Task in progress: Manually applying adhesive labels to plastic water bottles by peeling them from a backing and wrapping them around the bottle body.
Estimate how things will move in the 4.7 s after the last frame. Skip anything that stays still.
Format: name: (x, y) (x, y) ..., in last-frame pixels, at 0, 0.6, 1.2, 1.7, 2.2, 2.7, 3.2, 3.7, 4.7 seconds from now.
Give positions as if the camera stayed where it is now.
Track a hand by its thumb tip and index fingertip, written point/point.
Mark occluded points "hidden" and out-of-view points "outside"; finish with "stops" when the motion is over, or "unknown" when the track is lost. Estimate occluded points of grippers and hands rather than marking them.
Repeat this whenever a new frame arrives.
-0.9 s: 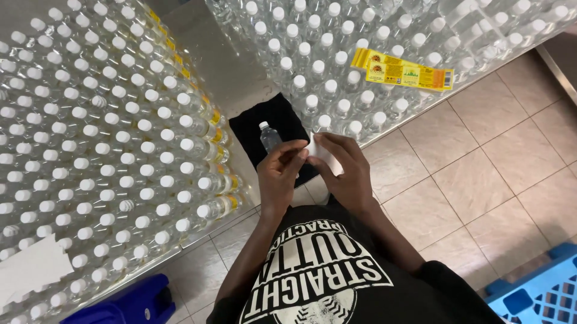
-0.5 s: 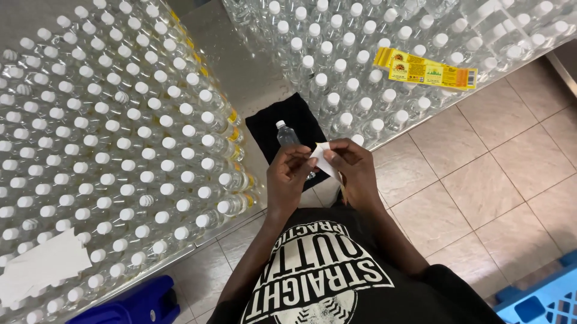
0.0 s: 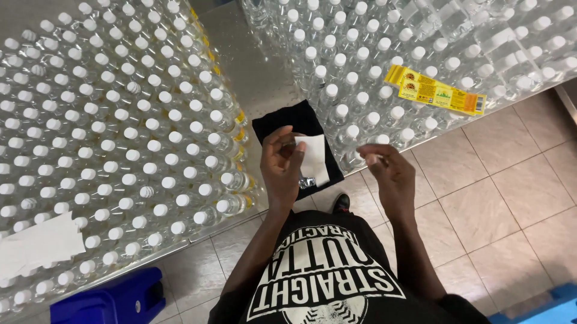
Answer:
yellow adhesive label: (311, 160) (348, 147) (310, 146) (316, 135) (308, 144) (288, 136) (287, 143) (301, 169) (302, 173)
white label backing paper: (311, 160) (339, 153) (234, 162) (38, 236) (48, 243) stops
left hand: (301, 144)/(289, 127) (338, 169)/(342, 145) (185, 164)/(198, 151) outside (11, 246)/(6, 257) (291, 153)/(276, 133) (276, 149)/(263, 141) (289, 171)/(287, 176) (291, 175)/(289, 179)
right hand: (362, 156)/(358, 151) (349, 153)/(348, 150) (351, 144)/(351, 137) (332, 136)/(331, 137) (329, 142)/(326, 136) (297, 148)/(292, 125) (311, 170)/(306, 161) (309, 164)/(315, 166) (312, 170)/(318, 167)

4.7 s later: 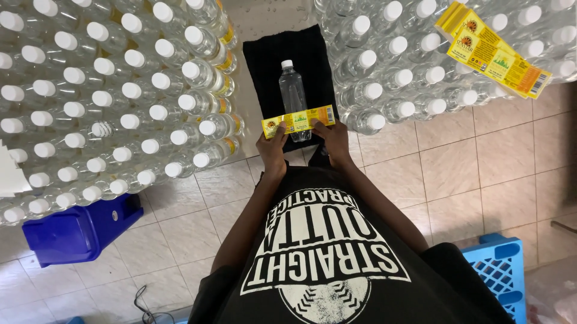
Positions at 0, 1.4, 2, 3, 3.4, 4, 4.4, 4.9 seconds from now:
clear plastic bottle with white cap: (294, 102) (293, 89) (279, 109) (330, 136) (380, 113) (287, 126) (230, 63) (224, 62)
yellow adhesive label: (298, 121) (302, 111) (313, 115) (287, 129) (328, 97) (273, 139) (228, 77) hidden
left hand: (285, 122)/(282, 124) (281, 115)/(269, 104) (278, 90)/(261, 80) (358, 162)/(347, 111) (345, 141)/(333, 109) (297, 149)/(281, 121) (287, 174)/(275, 153) (286, 165)/(284, 147)
right hand: (311, 119)/(317, 115) (306, 119)/(322, 104) (315, 138)/(338, 103) (317, 155)/(335, 116) (354, 118)/(395, 90) (277, 150)/(278, 109) (221, 78)/(234, 41) (258, 94)/(259, 64)

